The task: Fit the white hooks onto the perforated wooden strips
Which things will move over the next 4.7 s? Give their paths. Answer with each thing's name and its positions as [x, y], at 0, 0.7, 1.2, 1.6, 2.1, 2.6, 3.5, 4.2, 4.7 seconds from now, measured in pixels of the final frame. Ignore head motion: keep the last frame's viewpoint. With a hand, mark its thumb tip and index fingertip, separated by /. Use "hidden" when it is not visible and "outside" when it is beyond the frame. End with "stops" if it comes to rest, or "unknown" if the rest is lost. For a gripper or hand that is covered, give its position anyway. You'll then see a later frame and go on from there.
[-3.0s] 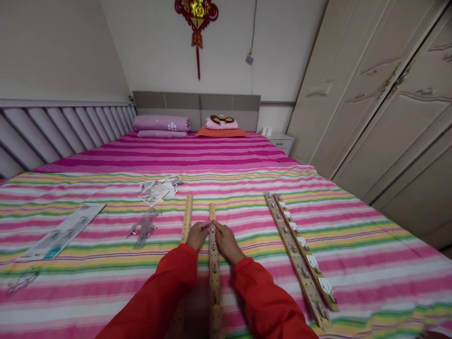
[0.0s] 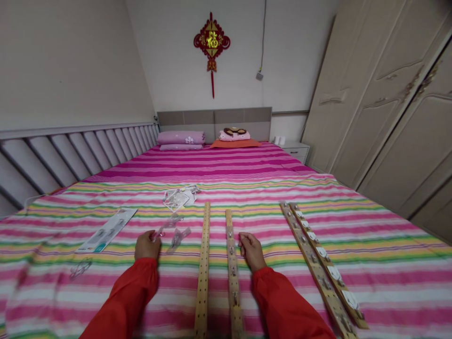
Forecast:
clear adhesive hook: [157, 234] [206, 227] [232, 234] [232, 227] [231, 220] [229, 220] stops
left hand: [158, 237]/[156, 232] [204, 230]/[202, 228] [229, 237]/[226, 234] [233, 234]/[230, 229] [233, 219]/[232, 220] [229, 219]/[226, 219] [228, 222]/[227, 216] [229, 223]/[232, 219] [227, 225]/[227, 218]
right hand: [240, 234]/[239, 235] [242, 233]/[240, 235] [244, 234]/[239, 233] [238, 230]/[236, 227] [236, 218]/[236, 220] [231, 218]/[233, 217] [232, 221]/[231, 217] [231, 222]/[225, 219] [233, 221]/[233, 213]

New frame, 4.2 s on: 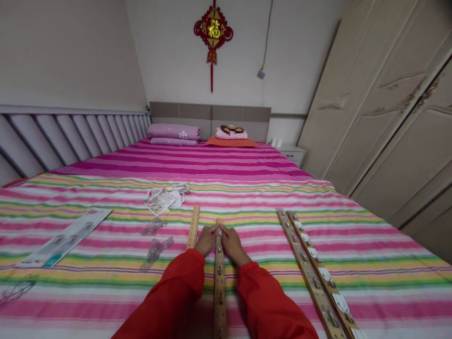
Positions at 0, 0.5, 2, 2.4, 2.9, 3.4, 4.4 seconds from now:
clear adhesive hook: hidden [155, 227] [172, 216] [223, 231] [225, 234] [221, 215] [220, 219]
left hand: [219, 233]/[223, 227] [218, 235]/[218, 227] [167, 213]/[166, 213] [222, 225]/[218, 226] [226, 229]/[223, 227] [219, 213]/[217, 212] [218, 219]/[216, 214]
right hand: [222, 231]/[216, 226] [224, 231]/[225, 220] [231, 233]/[231, 229] [234, 231]/[230, 232] [229, 232]/[229, 229] [223, 217]/[223, 213] [223, 220]/[222, 218]

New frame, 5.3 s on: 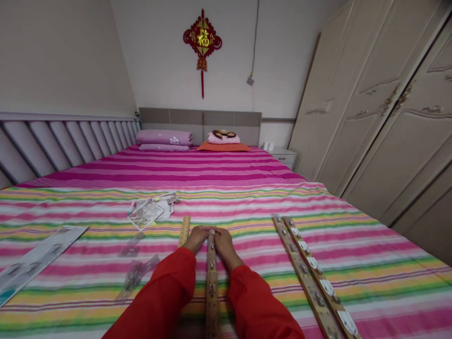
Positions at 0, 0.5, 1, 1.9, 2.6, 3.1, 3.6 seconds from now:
perforated wooden strip with a row of hooks: [212, 282] [212, 282] [212, 282] [212, 282] [214, 292] [245, 283] [288, 296]
left hand: [214, 234]/[218, 229] [212, 231]/[212, 223] [201, 256]/[204, 251] outside/[133, 328] outside/[136, 327] [130, 338]/[136, 323] [129, 338]/[136, 321]

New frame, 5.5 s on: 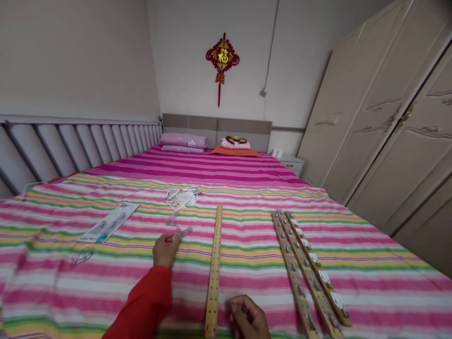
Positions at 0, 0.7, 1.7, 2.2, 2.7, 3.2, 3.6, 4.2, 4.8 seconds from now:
clear adhesive hook: [170, 239] hidden [200, 260] [213, 288] [213, 301] [213, 302] [213, 303] [213, 301] [219, 305]
right hand: [233, 303]/[229, 308] [197, 264]/[198, 260] [206, 262]/[206, 262] [215, 292]/[218, 292] [214, 303]/[219, 305] [213, 304]/[220, 304] [212, 304]/[221, 303] [214, 304]/[214, 323] [221, 310]/[222, 323]

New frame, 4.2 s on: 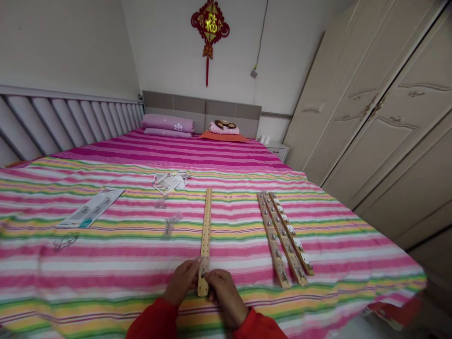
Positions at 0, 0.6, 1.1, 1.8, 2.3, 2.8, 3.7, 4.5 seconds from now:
clear adhesive hook: [204, 269] [209, 272] [208, 278] stops
clear adhesive hook: [177, 218] [177, 218] [177, 218] [177, 215] [183, 212] [183, 214] [194, 210] [207, 257]
left hand: [204, 259]/[201, 271] [212, 253]/[206, 270] [169, 229]/[164, 229] [169, 231]/[172, 222] [170, 229]/[169, 223] [174, 229]/[174, 223] [168, 228]/[167, 225] [203, 256]/[200, 242]
right hand: [205, 272]/[205, 286] [211, 276]/[212, 285] [214, 254]/[223, 264] [181, 215]/[179, 218] [188, 209]/[186, 212] [188, 212]/[185, 215] [201, 209]/[202, 212] [226, 264]/[216, 255]

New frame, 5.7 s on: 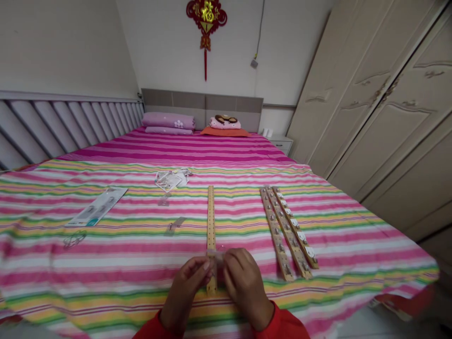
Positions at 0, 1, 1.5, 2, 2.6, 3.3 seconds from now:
clear adhesive hook: [214, 259] [212, 271] [211, 255] [212, 241] [211, 244] [214, 240]
left hand: [210, 263]/[209, 264] [217, 279]/[213, 287] [210, 253]/[205, 251] [212, 240]/[208, 237] [211, 242]/[208, 240] [214, 240]/[212, 232]
right hand: [228, 263]/[220, 262] [218, 264]/[214, 259] [214, 253]/[217, 248] [215, 240]/[220, 240] [214, 245]/[218, 245] [214, 244]/[216, 236]

